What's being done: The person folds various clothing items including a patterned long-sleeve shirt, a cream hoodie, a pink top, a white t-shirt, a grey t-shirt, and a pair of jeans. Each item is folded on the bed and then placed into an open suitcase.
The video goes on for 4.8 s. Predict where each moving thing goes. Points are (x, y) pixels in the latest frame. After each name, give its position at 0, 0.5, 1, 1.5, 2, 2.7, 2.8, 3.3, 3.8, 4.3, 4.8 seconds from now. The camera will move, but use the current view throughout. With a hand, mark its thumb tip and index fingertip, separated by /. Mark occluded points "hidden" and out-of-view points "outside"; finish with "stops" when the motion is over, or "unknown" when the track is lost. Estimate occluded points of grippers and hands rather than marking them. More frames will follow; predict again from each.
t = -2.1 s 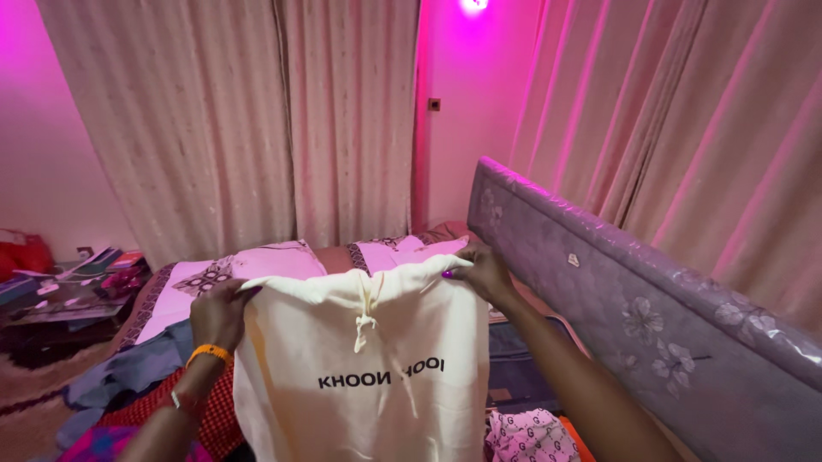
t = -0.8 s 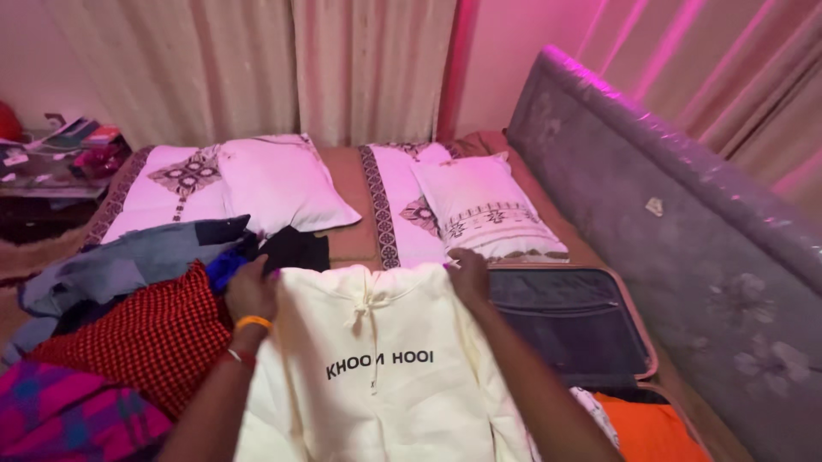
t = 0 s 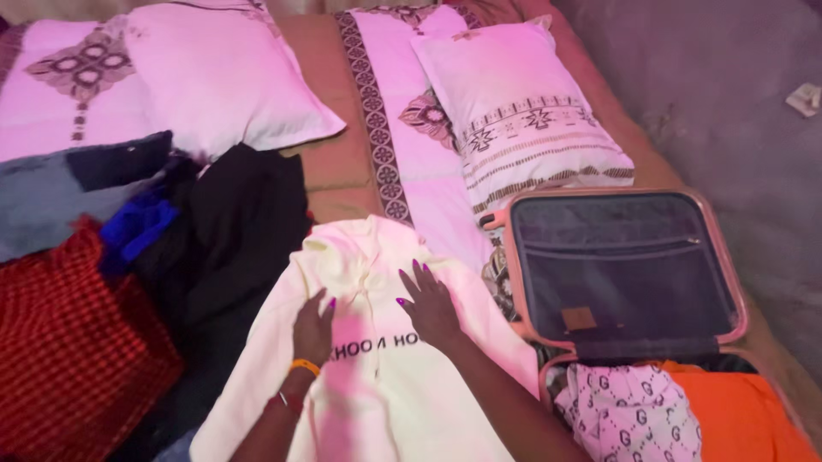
cream hoodie with black lettering: (372, 372) (378, 339) (382, 326) (382, 326) (379, 321) (378, 328) (378, 337) (382, 372) (376, 392) (367, 388) (381, 379)
left hand: (332, 301)/(324, 287) (312, 242)/(301, 257) (314, 231)/(309, 224) (294, 223)/(297, 218) (330, 200)/(332, 197) (362, 286)/(351, 259) (371, 298)/(354, 269) (380, 322)/(358, 294) (391, 409)/(371, 372) (439, 391)/(443, 384) (478, 369)/(462, 374)
right hand: (401, 301)/(403, 268) (369, 226)/(388, 202) (393, 214)/(400, 205) (416, 214)/(417, 213) (381, 203)/(382, 200) (371, 277)/(380, 241) (372, 297)/(380, 262) (382, 316)/(392, 281) (385, 391)/(395, 351) (501, 404)/(504, 394) (507, 355)/(510, 357)

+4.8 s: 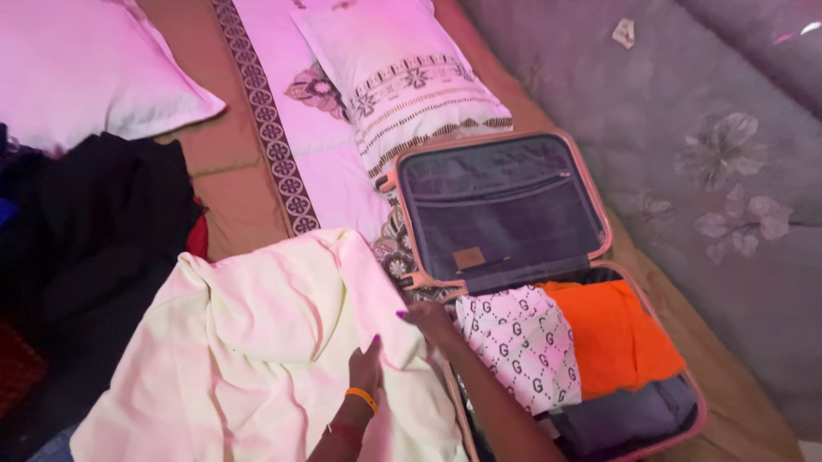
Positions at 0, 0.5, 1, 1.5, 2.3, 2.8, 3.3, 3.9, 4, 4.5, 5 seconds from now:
cream hoodie with black lettering: (276, 366) (263, 368) (262, 383) (257, 384) (259, 396) (282, 408) (274, 404) (274, 414) (286, 411) (284, 388) (308, 401)
left hand: (376, 335)/(366, 344) (369, 311)/(357, 313) (293, 348)/(280, 337) (344, 374)/(330, 344) (362, 367)/(338, 332) outside outside (181, 440)/(175, 441) (222, 432)/(213, 433) (243, 366)/(236, 329) (265, 372)/(233, 348)
right hand: (399, 314)/(404, 316) (386, 388)/(394, 361) outside/(318, 450) (319, 340)/(306, 312) (328, 326)/(326, 294) (320, 459)/(308, 421) (341, 428)/(340, 394) (433, 388)/(450, 359) (413, 420)/(431, 389) (275, 431)/(272, 390) (266, 406)/(266, 368)

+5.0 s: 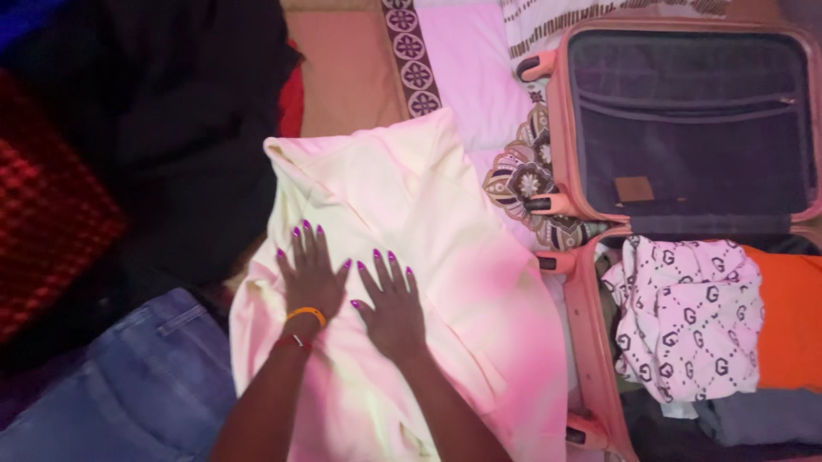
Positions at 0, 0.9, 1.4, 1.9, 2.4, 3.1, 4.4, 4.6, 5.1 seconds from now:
cream hoodie with black lettering: (398, 308) (397, 330) (390, 346) (386, 273) (384, 225) (385, 215) (427, 226) (433, 229) (344, 239)
left hand: (349, 263)/(316, 229) outside/(359, 419) (316, 453)/(314, 456) (315, 345)/(320, 336) (362, 180)/(349, 138) (390, 224)/(380, 188) (479, 257)/(475, 239) (446, 236)/(474, 228) (261, 243)/(239, 231)
right hand: (355, 305)/(360, 263) (490, 461)/(466, 423) (530, 442)/(500, 427) (536, 312)/(504, 294) (425, 171)/(435, 125) (405, 208)/(419, 167) (573, 249)/(581, 238) (572, 237)/(595, 217) (341, 307)/(330, 291)

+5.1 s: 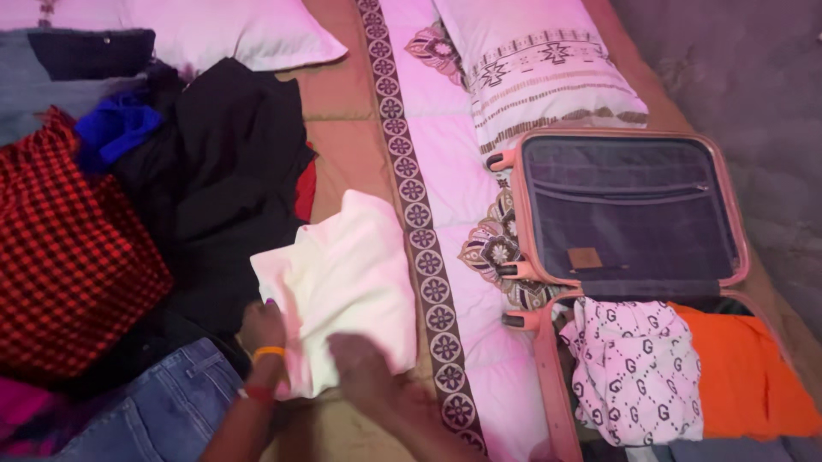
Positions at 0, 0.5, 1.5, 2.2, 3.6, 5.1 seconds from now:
cream hoodie with black lettering: (340, 295) (346, 285) (347, 305) (414, 331) (818, 425) (797, 381)
left hand: (271, 298)/(252, 288) (357, 286)/(344, 256) (341, 324)/(306, 299) (379, 345)/(376, 333) (784, 401)/(793, 365) (660, 378)/(635, 369)
right hand: (335, 352)/(326, 338) (356, 279)/(362, 243) (374, 310)/(414, 284) (445, 328)/(453, 290) (768, 367)/(785, 337) (693, 415)/(690, 372)

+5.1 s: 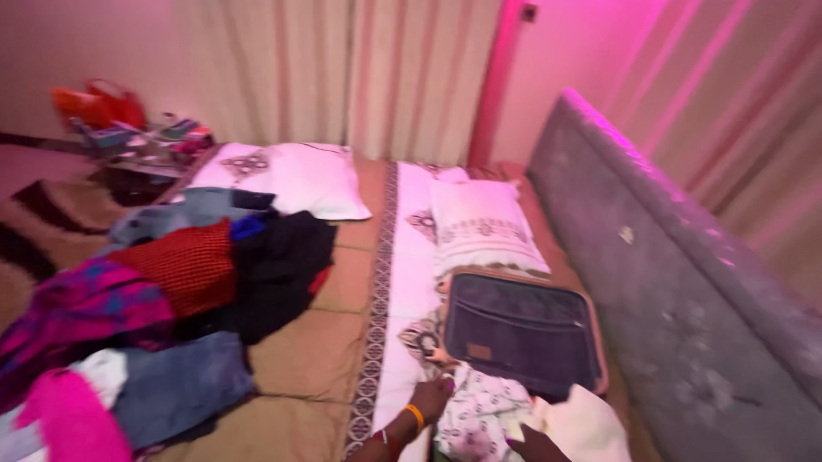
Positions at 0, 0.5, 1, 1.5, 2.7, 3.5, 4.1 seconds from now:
bright pink top: (72, 418) (72, 418) (60, 402) (51, 393) (26, 262) (230, 265) (247, 268)
left hand: (459, 382)/(456, 386) (228, 361)/(236, 365) (57, 403)/(52, 392) (57, 372)/(65, 370) (71, 203)/(90, 191) (207, 159)/(231, 181) (253, 125)/(266, 131)
right hand: (491, 426)/(507, 406) (252, 362)/(264, 352) (69, 393)/(82, 373) (39, 382)/(49, 388) (101, 182)/(109, 193) (292, 152)/(299, 164) (306, 220)/(316, 211)

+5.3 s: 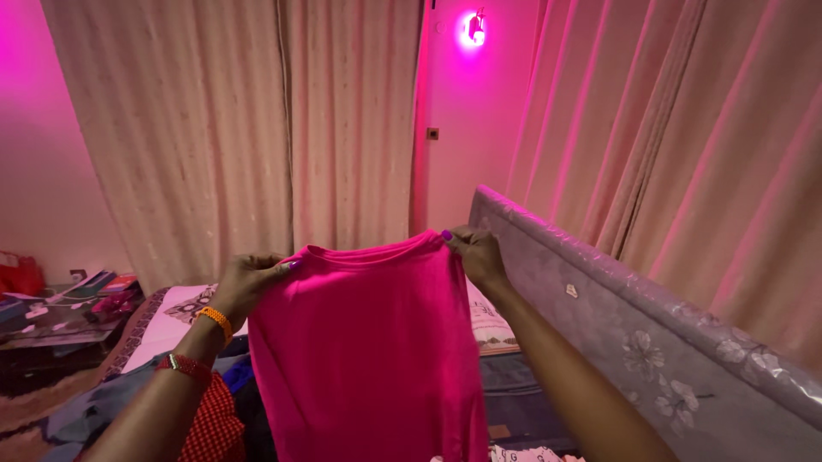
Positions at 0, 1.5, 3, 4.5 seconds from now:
bright pink top: (370, 359) (370, 355) (358, 351) (357, 412)
left hand: (294, 263)/(301, 264) (347, 272)/(353, 268) (343, 310)/(352, 307) (337, 352)/(344, 355)
right hand: (445, 233)/(442, 244) (373, 268)/(368, 257) (376, 235)/(372, 237) (374, 349)/(372, 350)

